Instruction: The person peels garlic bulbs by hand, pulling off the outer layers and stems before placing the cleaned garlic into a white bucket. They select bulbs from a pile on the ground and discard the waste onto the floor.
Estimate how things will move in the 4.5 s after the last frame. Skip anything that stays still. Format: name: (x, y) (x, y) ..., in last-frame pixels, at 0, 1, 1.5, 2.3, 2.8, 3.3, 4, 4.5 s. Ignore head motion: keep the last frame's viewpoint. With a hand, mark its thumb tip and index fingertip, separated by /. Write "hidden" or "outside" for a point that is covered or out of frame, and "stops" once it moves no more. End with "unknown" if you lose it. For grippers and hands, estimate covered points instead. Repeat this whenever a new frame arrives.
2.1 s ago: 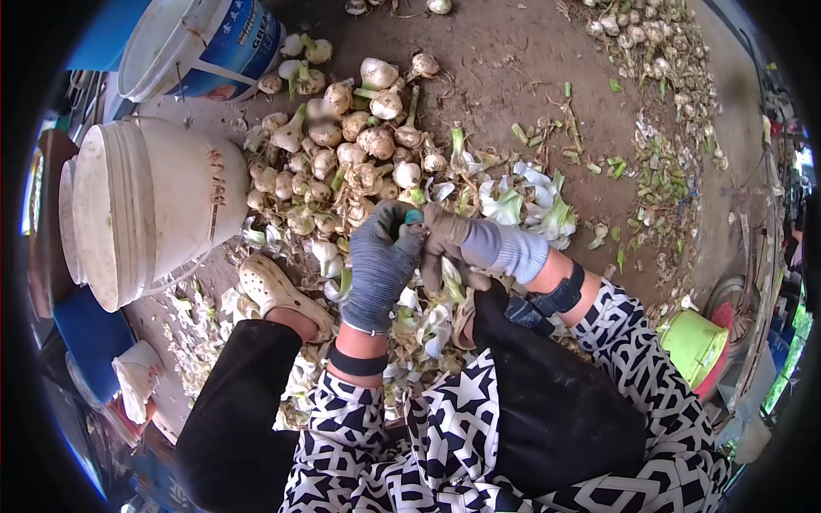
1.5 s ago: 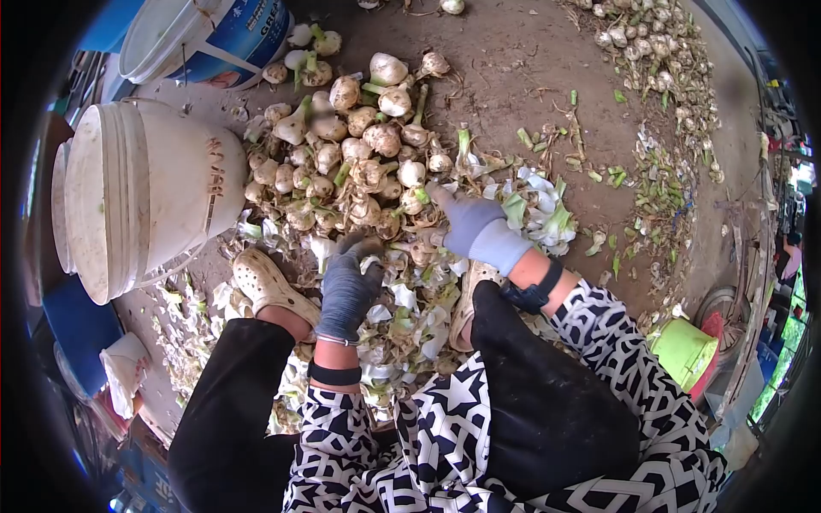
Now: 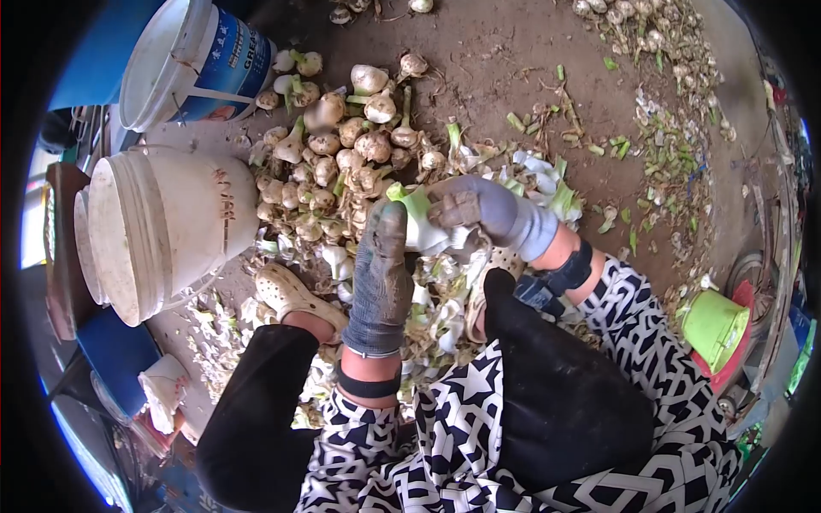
garlic bulb with green stem: (412, 223) (145, 53) hidden hidden hidden hidden hidden hidden
garlic bulb with short stem: hidden hidden (437, 248) (423, 223) (401, 234) (392, 222) (312, 186) hidden
left hand: (415, 228)/(404, 201) (152, 126)/(195, 97) (451, 264)/(419, 238) (422, 247)/(415, 206) (358, 190)/(392, 174) (367, 179)/(395, 157) (290, 165)/(311, 140) (415, 181)/(400, 176)
right hand: (435, 214)/(420, 213) (429, 257)/(427, 245) (435, 234)/(446, 230) (441, 237)/(443, 240) (536, 245)/(522, 220) (461, 213)/(441, 177) (527, 221)/(524, 216) (435, 171)/(431, 157)

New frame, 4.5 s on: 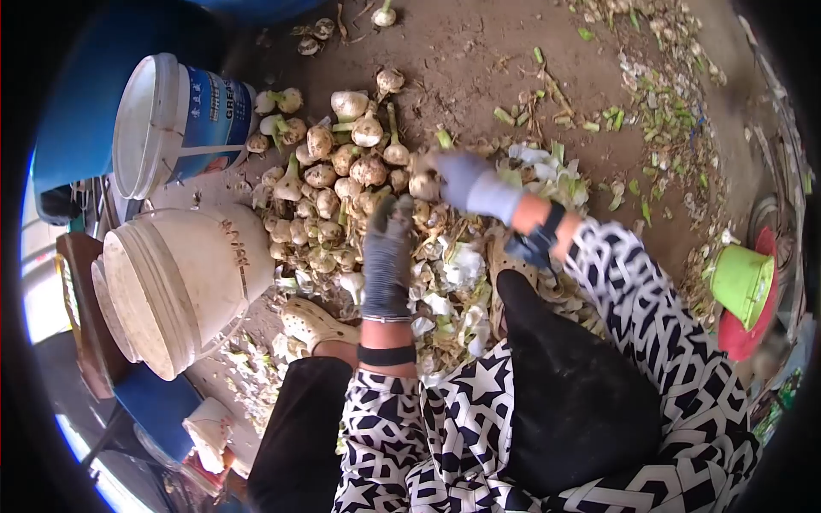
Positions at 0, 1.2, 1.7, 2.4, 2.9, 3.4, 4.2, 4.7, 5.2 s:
small garlic bulb: (423, 185) (419, 217) (432, 231) (169, 147) hidden hidden hidden hidden hidden
round garlic bulb: (417, 211) (417, 211) (417, 211) (417, 211) (417, 226) (412, 229) (349, 231) (378, 225) (354, 222)
left hand: (409, 202)/(396, 197) (443, 222)/(423, 193) (448, 221)/(455, 214) (149, 186)/(187, 138) (434, 240)/(392, 211) (417, 221)/(408, 207) (320, 213)/(338, 182) (381, 208)/(392, 193) (339, 208)/(357, 179)
right hand: (430, 186)/(424, 172) (444, 218)/(436, 223) (513, 197)/(506, 200) (515, 207)/(500, 186) (417, 209)/(411, 201) (445, 224)/(442, 231) (537, 250)/(511, 253) (423, 201)/(404, 184) (447, 257)/(444, 242)

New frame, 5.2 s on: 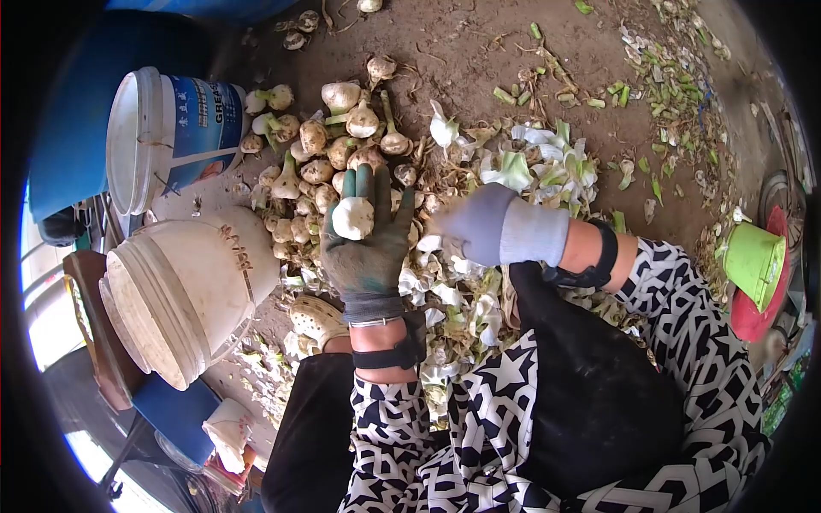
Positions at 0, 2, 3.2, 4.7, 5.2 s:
small garlic bulb with thin stem: hidden hidden (417, 198) (404, 229) (343, 209)
left hand: (333, 207)/(351, 174) (195, 200)/(218, 154) (425, 197)/(408, 175) (405, 224)/(404, 201) (313, 218)/(320, 194)
right hand: (451, 250)/(447, 234) (482, 189)/(492, 177) (441, 189)/(433, 182) (432, 226)/(449, 207) (523, 223)/(525, 228)

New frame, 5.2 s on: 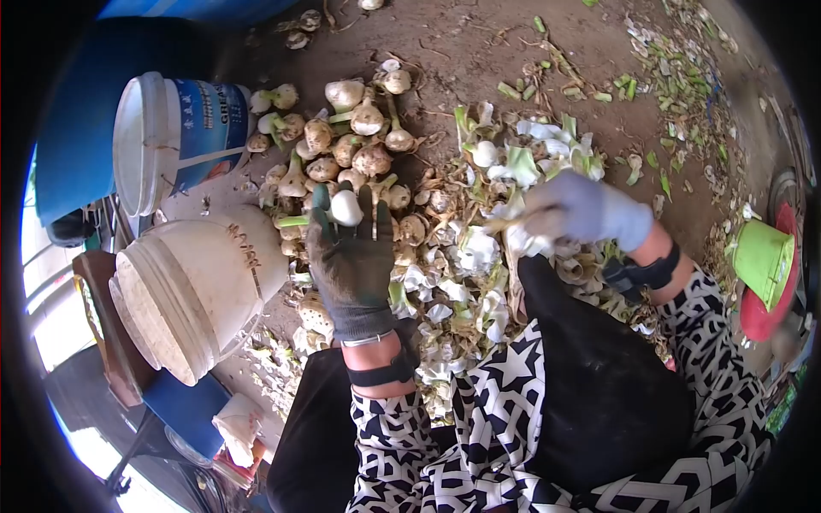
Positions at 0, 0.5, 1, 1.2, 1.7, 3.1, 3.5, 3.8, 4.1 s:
small garlic bulb with thin stem: (345, 208) (118, 148) hidden hidden hidden hidden hidden hidden hidden
small white garlic bulb: (485, 154) (489, 152) (429, 220) (347, 215) hidden hidden hidden hidden hidden
garlic bulb with long stem: (399, 140) (399, 140) (399, 140) (398, 138) (438, 132) (407, 177) (400, 206) (412, 204) (409, 219)
left hand: (316, 218)/(323, 194) (143, 183)/(170, 149) (393, 191)/(426, 179) (300, 193)/(330, 178) (327, 168)/(328, 158) (420, 188)/(387, 157) (424, 197)/(399, 170) (409, 194)/(394, 178) (385, 206)/(402, 195)
right hand: (526, 220)/(528, 225) (498, 157)/(506, 146) (455, 164)/(435, 152) (414, 144)/(401, 124) (459, 107)/(439, 116) (419, 156)/(416, 147) (441, 189)/(423, 197) (443, 181)/(437, 208) (460, 165)/(445, 170)

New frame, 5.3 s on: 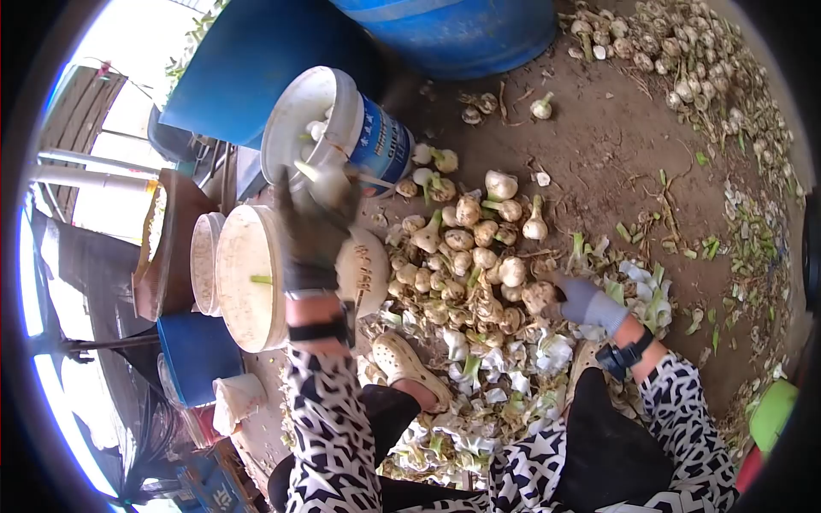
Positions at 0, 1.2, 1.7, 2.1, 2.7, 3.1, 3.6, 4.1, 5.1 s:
large garlic bulb with green stem: (539, 298) (535, 311) (538, 314) (529, 313) (503, 308) (487, 295) (350, 300) hidden hidden
tan garlic bulb: (512, 271) (512, 271) (512, 271) (512, 271) (512, 271) (512, 271) (512, 271) (557, 260) (535, 325)
left hand: (286, 174)/(332, 157) (532, 318)/(517, 274) (520, 309)/(517, 285) (503, 304)/(514, 272) (471, 290)/(496, 266) (463, 289)/(489, 282) (332, 307)/(369, 281) (535, 308)/(505, 276) (532, 292)/(539, 284)
right hand: (544, 312)/(542, 277) (565, 316)/(551, 316) (597, 284)/(578, 296) (581, 326)/(580, 307) (593, 396)/(582, 390) (583, 338)/(582, 292) (597, 331)/(601, 329) (563, 263)/(557, 242) (572, 323)/(559, 329)

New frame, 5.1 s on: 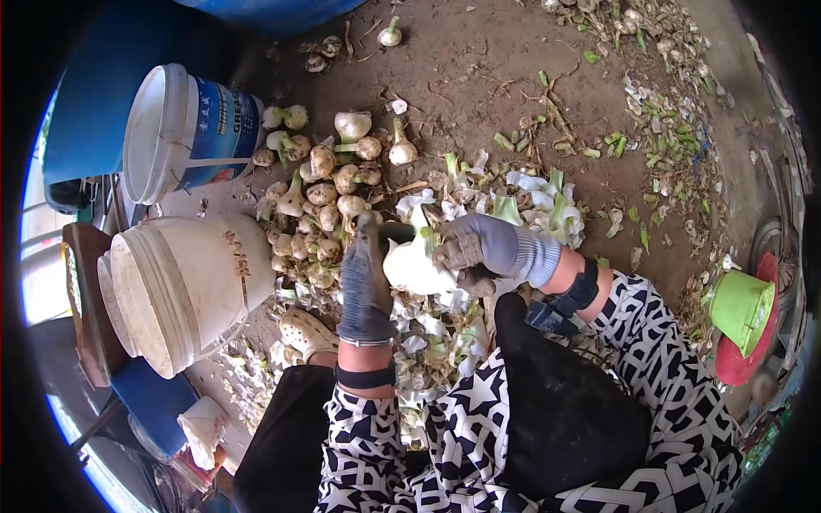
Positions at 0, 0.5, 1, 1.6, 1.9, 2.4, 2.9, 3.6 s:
tan garlic bulb: (410, 265) (391, 268) (317, 246) (286, 257) (117, 307) hidden hidden hidden
garlic bulb with thick stem: (402, 151) (402, 151) (402, 151) (402, 151) (393, 152) (393, 222) (406, 259) (329, 234)
left hand: (382, 232)/(394, 220) (360, 248)/(381, 242) (291, 241)/(302, 216) (253, 269)/(265, 241) (204, 295)/(222, 253) (419, 234)/(379, 196) (396, 240)/(401, 222) (307, 230)/(320, 208)
right hand: (437, 257)/(426, 267) (474, 232)/(465, 249) (527, 272)/(531, 265) (468, 193)/(450, 173) (409, 168)/(399, 141) (414, 209)/(409, 191) (437, 243)/(416, 249) (578, 284)/(545, 294)

